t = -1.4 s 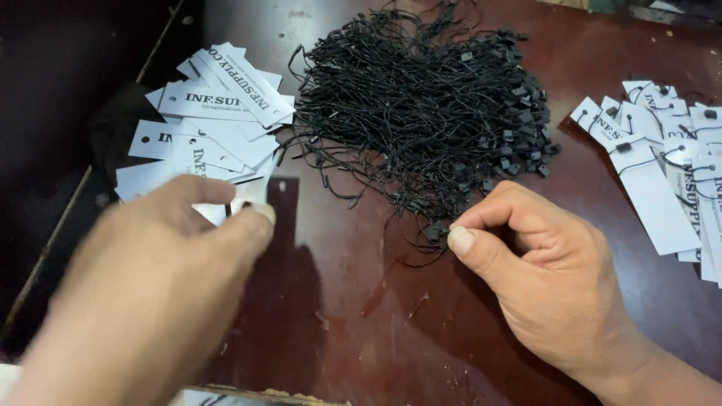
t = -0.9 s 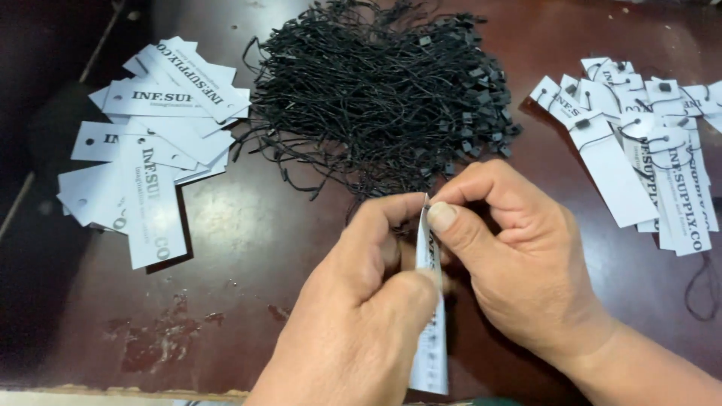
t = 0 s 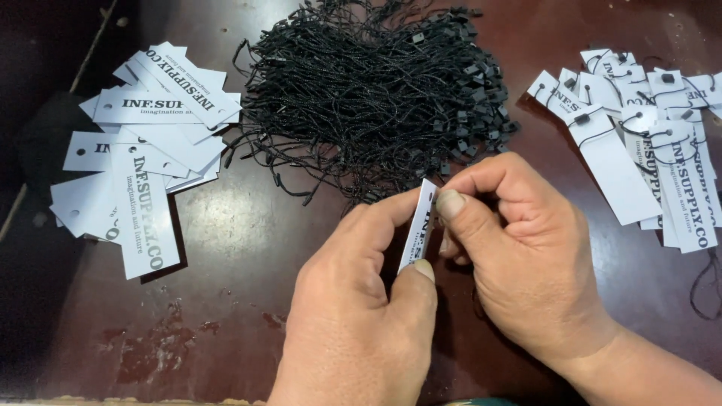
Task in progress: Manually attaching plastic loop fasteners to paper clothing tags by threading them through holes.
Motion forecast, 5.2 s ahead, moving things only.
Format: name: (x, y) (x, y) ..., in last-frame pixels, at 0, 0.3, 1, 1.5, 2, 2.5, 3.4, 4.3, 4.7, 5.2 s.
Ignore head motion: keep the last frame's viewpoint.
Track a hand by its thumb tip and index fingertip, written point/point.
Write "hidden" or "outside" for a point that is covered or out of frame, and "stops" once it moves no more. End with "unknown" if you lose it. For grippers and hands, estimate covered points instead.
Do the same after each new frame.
white paper clothing tag: (415, 254) (431, 266) (543, 276) (439, 256) (501, 208) (525, 261) (517, 258) (489, 209) (486, 231) (474, 226)
black string loop fastener: (439, 189) (436, 195) (445, 202) (422, 199) (485, 158) (472, 196) (481, 217) (476, 180) (453, 200) (466, 183)
left hand: (411, 269)/(440, 195) (451, 243)/(445, 190) (437, 210)/(414, 222) (411, 198)/(392, 206) (297, 156)/(302, 164) (440, 226)/(424, 229) (470, 225)/(471, 241) (449, 212)/(451, 239) (445, 214)/(446, 232) (465, 216)/(457, 240)
right hand: (446, 196)/(448, 206) (445, 206)/(447, 209) (452, 214)/(438, 214) (445, 213)/(430, 202) (518, 167)/(505, 167) (529, 187)/(467, 195) (512, 187)/(466, 202) (500, 173)/(474, 173) (482, 197)/(446, 199) (484, 185)/(464, 181)

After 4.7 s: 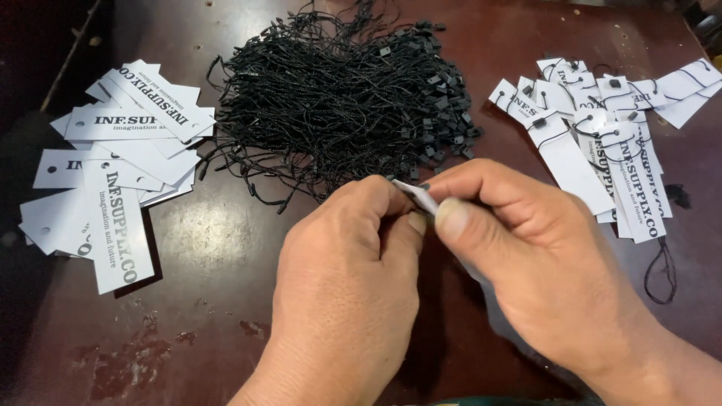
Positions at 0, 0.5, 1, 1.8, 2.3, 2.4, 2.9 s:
white paper clothing tag: (451, 231) (442, 227) (463, 231) (545, 184) (619, 137) (609, 145) (582, 145)
black string loop fastener: (420, 203) (431, 187) (443, 187) (541, 137) (616, 102) (603, 110) (573, 115)
left hand: (413, 217)/(415, 234) (431, 218)/(424, 241) (417, 219)/(427, 237) (368, 222)/(372, 230) (244, 206)/(241, 199) (242, 208)/(240, 202) (236, 206)/(238, 198)
right hand: (444, 199)/(413, 203) (447, 188)/(430, 185) (456, 188)/(452, 166) (568, 148)/(565, 145) (649, 110)/(647, 101) (639, 110)/(641, 101) (600, 113)/(586, 100)

